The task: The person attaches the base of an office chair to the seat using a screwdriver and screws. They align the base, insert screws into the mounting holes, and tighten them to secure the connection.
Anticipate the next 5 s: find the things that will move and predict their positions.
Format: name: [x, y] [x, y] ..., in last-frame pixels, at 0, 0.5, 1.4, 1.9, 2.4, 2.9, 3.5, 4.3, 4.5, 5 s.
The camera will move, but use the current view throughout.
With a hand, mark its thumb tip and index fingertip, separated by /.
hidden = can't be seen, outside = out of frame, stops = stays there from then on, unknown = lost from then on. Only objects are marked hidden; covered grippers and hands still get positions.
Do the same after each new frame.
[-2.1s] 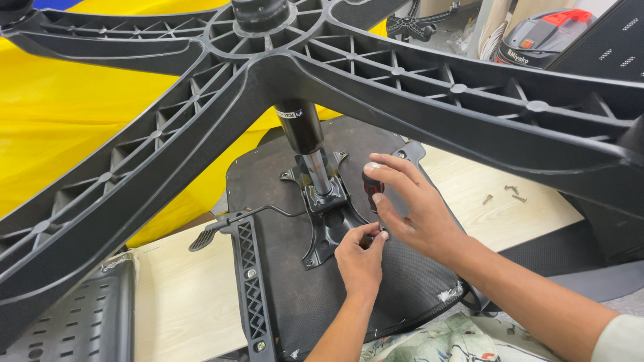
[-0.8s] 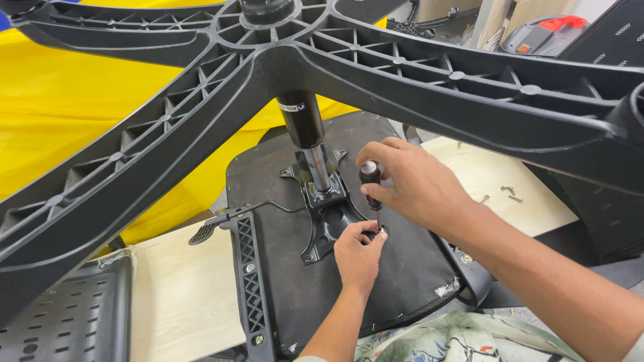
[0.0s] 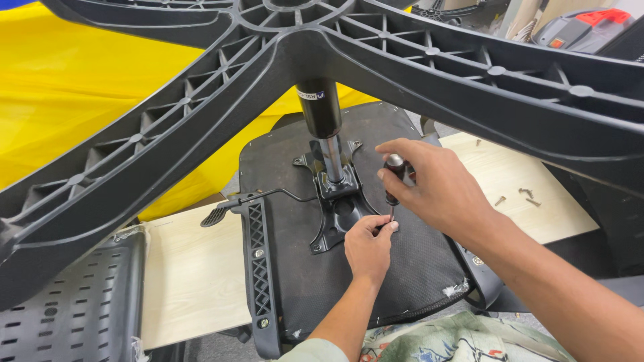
left hand: [394, 224]/[389, 218] [392, 223]/[392, 219] [395, 221]/[395, 220] [396, 222]/[396, 218] [397, 222]/[396, 219] [403, 219]/[390, 211] [403, 204]/[389, 184] [399, 211]/[385, 190] [398, 211]/[385, 190] [400, 205]/[385, 189]
right hand: [382, 177]/[383, 154] [394, 186]/[385, 147] [384, 197]/[374, 168] [384, 191]/[383, 162] [389, 195]/[386, 165] [391, 187]/[396, 170] [394, 181]/[398, 166] [392, 191]/[396, 164] [389, 191]/[396, 165] [394, 191]/[397, 159]

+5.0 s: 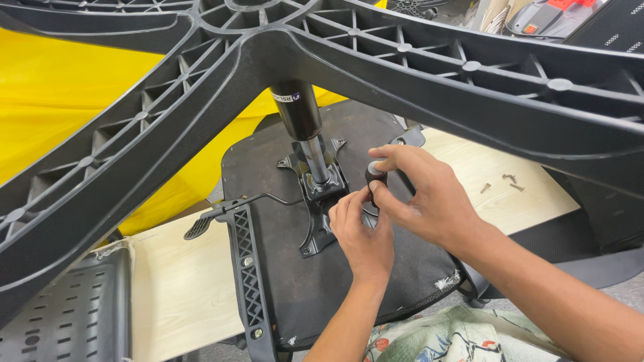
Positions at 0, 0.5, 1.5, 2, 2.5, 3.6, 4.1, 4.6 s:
left hand: [387, 202]/[371, 186] [393, 203]/[370, 185] [386, 197]/[368, 186] [385, 196]/[366, 187] [389, 198]/[364, 185] [396, 219]/[366, 194] [385, 241]/[335, 209] [384, 240]/[334, 209]
right hand: [379, 189]/[380, 157] [380, 189]/[386, 173] [373, 188]/[377, 172] [377, 193]/[371, 170] [367, 201]/[362, 173] [384, 183]/[365, 158] [372, 181]/[380, 158] [375, 181]/[391, 155]

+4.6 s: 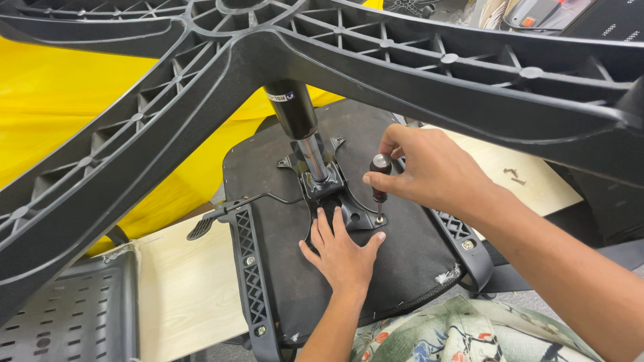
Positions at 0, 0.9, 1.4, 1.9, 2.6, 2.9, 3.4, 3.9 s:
red and black screwdriver: [380, 183] [380, 180] [385, 177] [391, 173] [388, 177] stops
left hand: [384, 237]/[334, 208] [384, 240]/[334, 210] [383, 240]/[336, 210] [384, 239]/[335, 213] [384, 239]/[335, 213] [380, 238]/[340, 213] [392, 225]/[374, 202] [385, 218]/[373, 201]
right hand: [372, 179]/[387, 153] [377, 200]/[373, 147] [384, 203]/[385, 139] [388, 200]/[395, 133] [388, 205]/[390, 138] [385, 204]/[388, 138] [383, 209]/[390, 139] [381, 204]/[397, 137]

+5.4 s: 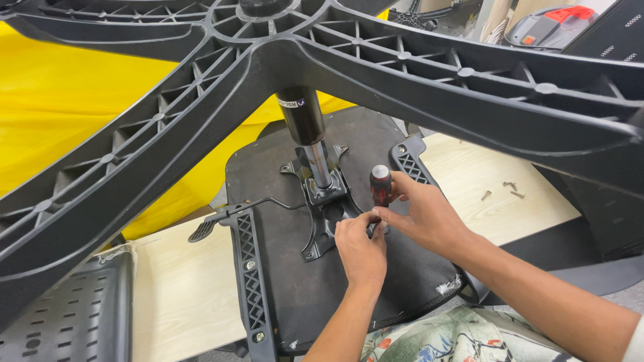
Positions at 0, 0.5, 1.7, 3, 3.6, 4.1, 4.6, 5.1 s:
left hand: [382, 223]/[376, 216] [383, 224]/[376, 218] [409, 100]/[376, 68] [385, 220]/[376, 213] [381, 214]/[376, 209] [379, 215]/[377, 206] [385, 222]/[377, 215] [383, 221]/[377, 215]
right hand: [380, 214]/[381, 177] [382, 208]/[374, 160] [381, 200]/[379, 156] [379, 183]/[380, 150] [378, 208]/[375, 189] [379, 210]/[376, 189] [375, 214]/[379, 194] [379, 210]/[377, 189]

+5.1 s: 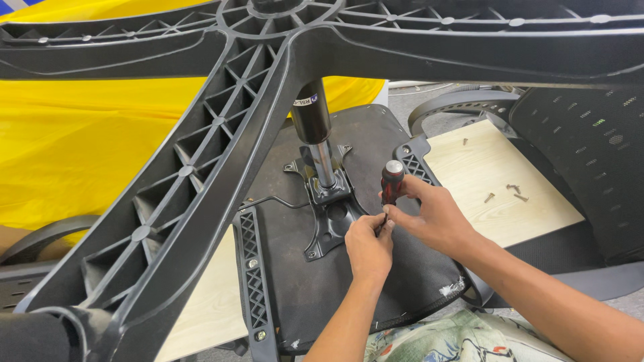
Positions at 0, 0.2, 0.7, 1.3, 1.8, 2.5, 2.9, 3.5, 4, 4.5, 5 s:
red and black screwdriver: [391, 187] [389, 186] [385, 187] [389, 187] [380, 184] [388, 186] [379, 191] [387, 185] [390, 190] [393, 186] [395, 186]
right hand: [389, 211]/[388, 190] [385, 209]/[392, 194] [390, 212]/[389, 186] [389, 211]/[387, 187] [380, 211]/[387, 180] [384, 210]/[392, 191] [389, 213]/[386, 172] [386, 210]/[394, 185] [388, 215]/[385, 186] [391, 210]/[388, 182] [392, 210]/[390, 185]

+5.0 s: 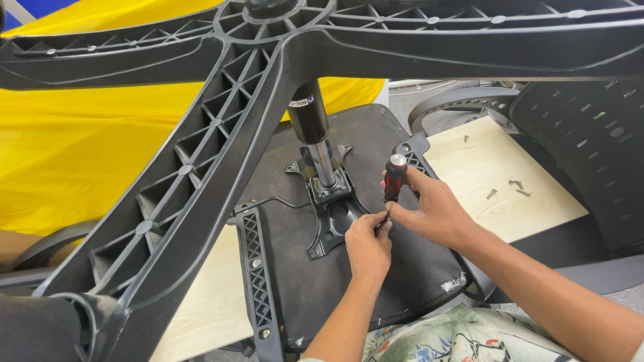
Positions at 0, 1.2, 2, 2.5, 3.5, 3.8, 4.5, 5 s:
left hand: [387, 222]/[385, 212] [322, 256]/[298, 242] [324, 256]/[303, 245] stops

